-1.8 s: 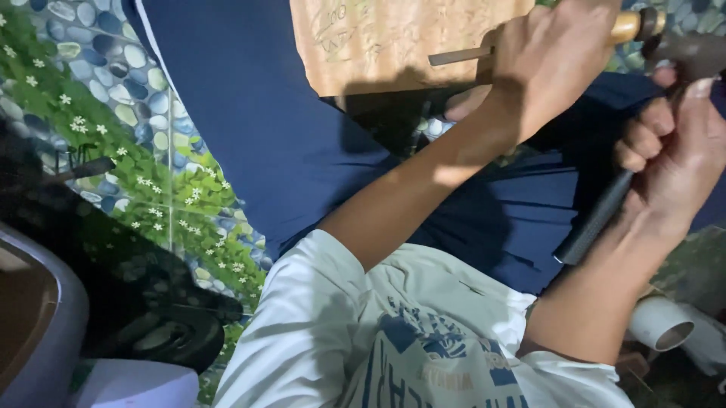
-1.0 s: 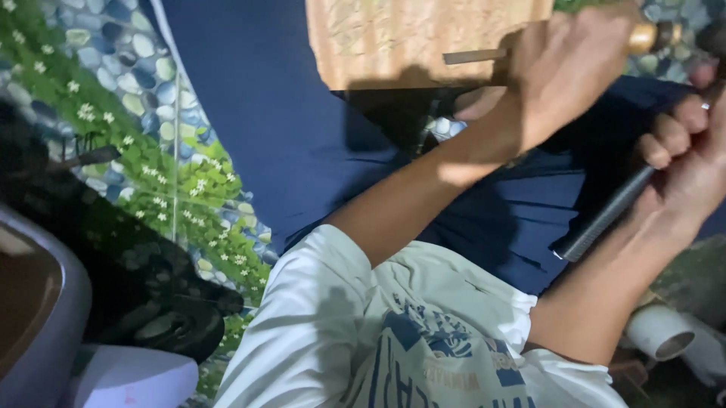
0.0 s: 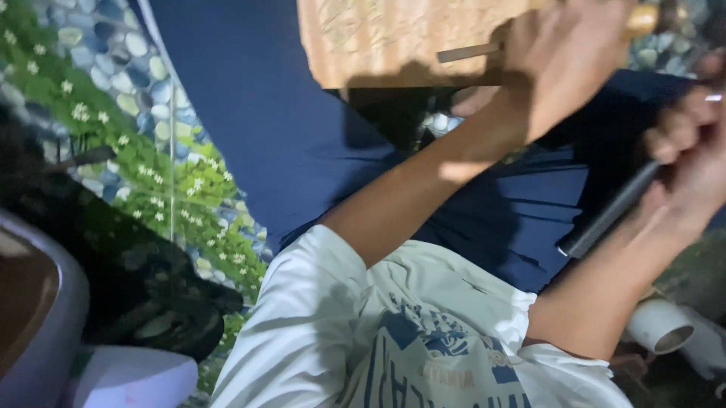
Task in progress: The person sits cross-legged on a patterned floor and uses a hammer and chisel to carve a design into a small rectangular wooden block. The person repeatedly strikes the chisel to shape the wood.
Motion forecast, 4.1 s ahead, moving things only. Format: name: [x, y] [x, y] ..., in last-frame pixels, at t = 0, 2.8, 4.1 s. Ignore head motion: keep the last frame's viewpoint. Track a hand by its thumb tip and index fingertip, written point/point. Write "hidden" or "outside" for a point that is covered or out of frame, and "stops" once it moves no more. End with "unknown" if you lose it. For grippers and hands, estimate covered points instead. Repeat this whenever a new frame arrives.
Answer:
left hand: [612, 19]/[615, 7] [606, 32]/[614, 8] [594, 33]/[603, 28]
right hand: [722, 98]/[702, 96] [723, 87]/[683, 81] unknown

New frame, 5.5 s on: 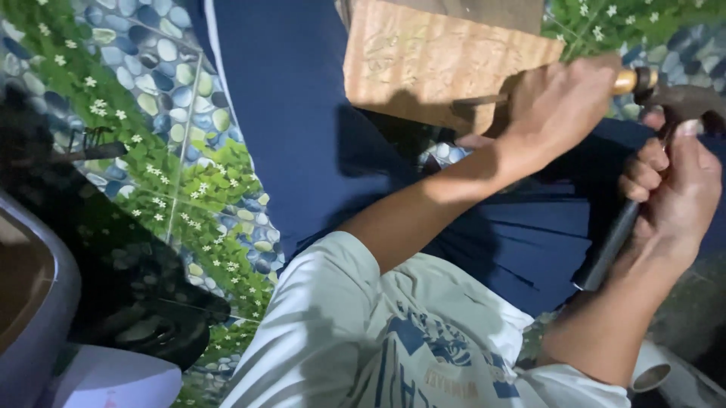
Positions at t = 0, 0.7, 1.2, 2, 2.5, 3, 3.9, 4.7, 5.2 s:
wooden-handled chisel: [554, 91] [539, 118] [527, 117] [526, 120] [527, 116] [523, 116] [504, 118] [501, 119] [496, 119]
claw hammer with black handle: [643, 181] [592, 287] [594, 358] [621, 220] [617, 199] [632, 194] [630, 216] stops
left hand: [589, 86]/[598, 80] [598, 115]/[588, 110] [589, 107]/[563, 123] [592, 102]/[564, 127] [586, 95]/[562, 117] [585, 97]/[559, 120] [534, 115]/[549, 109] [529, 128]/[549, 102] [527, 121]/[549, 99]
right hand: [696, 123]/[656, 121] [625, 247]/[604, 226] [626, 327]/[605, 302] [690, 166]/[640, 155] [678, 139]/[634, 135] [692, 136]/[644, 133] [676, 159]/[632, 155] [676, 161]/[641, 154] [680, 164]/[641, 164]

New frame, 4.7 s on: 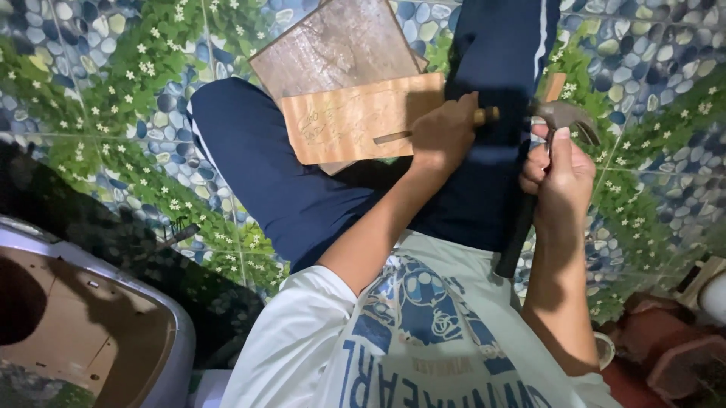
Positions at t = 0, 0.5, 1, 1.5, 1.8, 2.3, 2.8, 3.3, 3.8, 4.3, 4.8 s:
claw hammer with black handle: [534, 184] [539, 184] [536, 183] [542, 174] [530, 183] [528, 184] [526, 183] [526, 181] [526, 183] [525, 180] [520, 180]
left hand: [465, 125]/[469, 102] [463, 119]/[474, 96] [460, 113]/[472, 93] [461, 121]/[471, 93] [461, 112]/[472, 93] [461, 112]/[470, 92] [464, 105]/[469, 94] [459, 109]/[468, 92] [461, 112]/[470, 89] [461, 108]/[468, 89] [463, 105]/[468, 93]
right hand: [557, 130]/[529, 133] [559, 132]/[536, 139] [555, 131]/[527, 134] [568, 127]/[538, 131] [559, 127]/[532, 143] [553, 131]/[527, 131] [551, 129]/[525, 137] [544, 127]/[518, 135] stops

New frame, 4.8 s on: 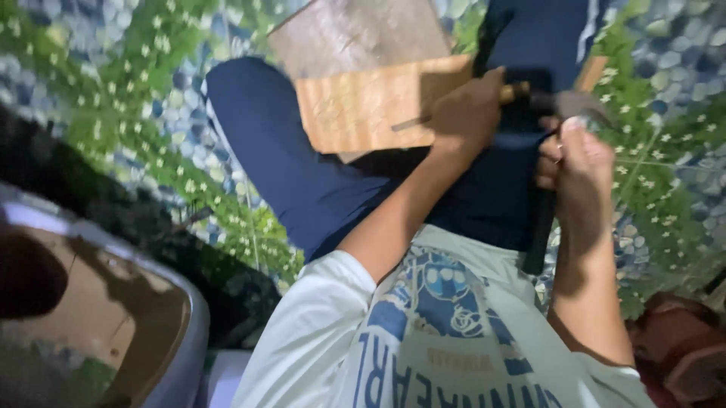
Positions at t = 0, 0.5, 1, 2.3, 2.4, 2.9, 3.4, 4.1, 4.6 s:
wooden-handled chisel: [459, 109] [459, 110] [462, 107] [454, 107] [456, 105] [460, 103] [456, 102] [455, 101] [474, 109]
claw hammer with black handle: [552, 173] [553, 170] [553, 172] [554, 170] [575, 161] [576, 161] [574, 157] [553, 167] [573, 185]
left hand: [493, 88]/[499, 75] [497, 75]/[490, 87] [503, 75]/[496, 82] [493, 74]/[491, 74] [495, 72]/[487, 81] [496, 73]/[492, 77] [492, 72]/[488, 73] [495, 71]/[492, 77] [524, 83]/[508, 98]
right hand: [583, 114]/[556, 121] [577, 110]/[549, 119] [588, 109]/[559, 117] [573, 110]/[547, 115] [589, 103]/[560, 110] [590, 106]/[560, 111] [589, 102]/[558, 108] [577, 112]/[550, 112] [603, 134]/[573, 133]

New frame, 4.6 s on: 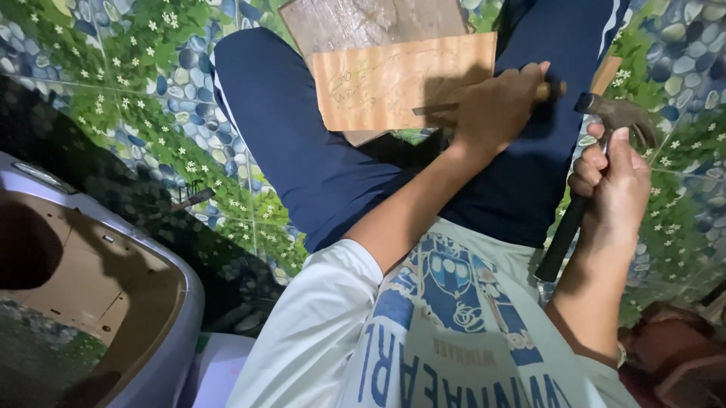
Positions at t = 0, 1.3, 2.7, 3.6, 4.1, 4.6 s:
wooden-handled chisel: [490, 100] [484, 100] [475, 95] [481, 95] [481, 93] [476, 90]
claw hammer with black handle: [588, 181] [587, 175] [586, 158] [568, 166] [587, 152] [583, 148]
left hand: [544, 74]/[525, 90] [538, 73]/[518, 87] [524, 68]/[514, 70] [535, 64]/[515, 80] [535, 62]/[513, 77] [531, 61]/[511, 75]
right hand: [623, 129]/[591, 128] [617, 117]/[587, 122] [614, 103]/[583, 109] [606, 110]/[576, 110] [627, 98]/[593, 104] [616, 95]/[583, 100]

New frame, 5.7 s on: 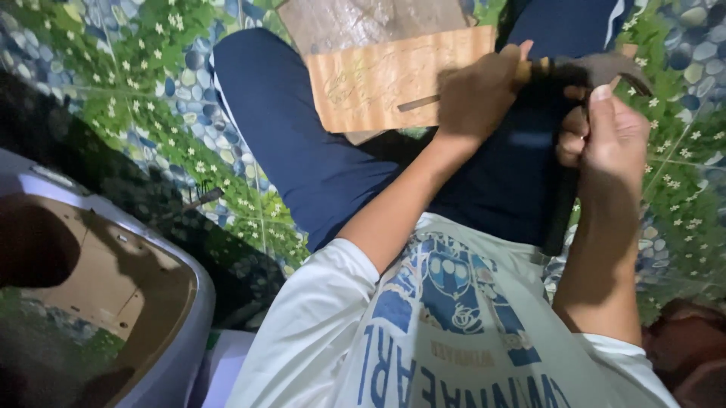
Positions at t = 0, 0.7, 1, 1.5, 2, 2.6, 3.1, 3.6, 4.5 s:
wooden-handled chisel: [475, 87] [475, 87] [472, 90] [471, 92] [466, 91] [497, 120] [485, 112] [490, 109] [488, 102]
claw hammer with black handle: [574, 147] [584, 138] [574, 144] [587, 146] [578, 149] [589, 160] [590, 163] [592, 162] [588, 177]
left hand: [531, 53]/[509, 70] [528, 54]/[509, 70] [528, 56]/[505, 76] [525, 58]/[504, 76] [514, 62]/[507, 62] [548, 108]/[560, 84] [526, 97]/[546, 79] [535, 93]/[549, 73] [536, 78]/[540, 67]
right hand: [606, 82]/[576, 94] [626, 78]/[587, 82] [605, 82]/[571, 92] [627, 94]/[593, 95] [604, 87]/[573, 100] [631, 102]/[595, 103] [632, 107]/[598, 107] [636, 107]/[603, 107] [621, 119]/[590, 131]

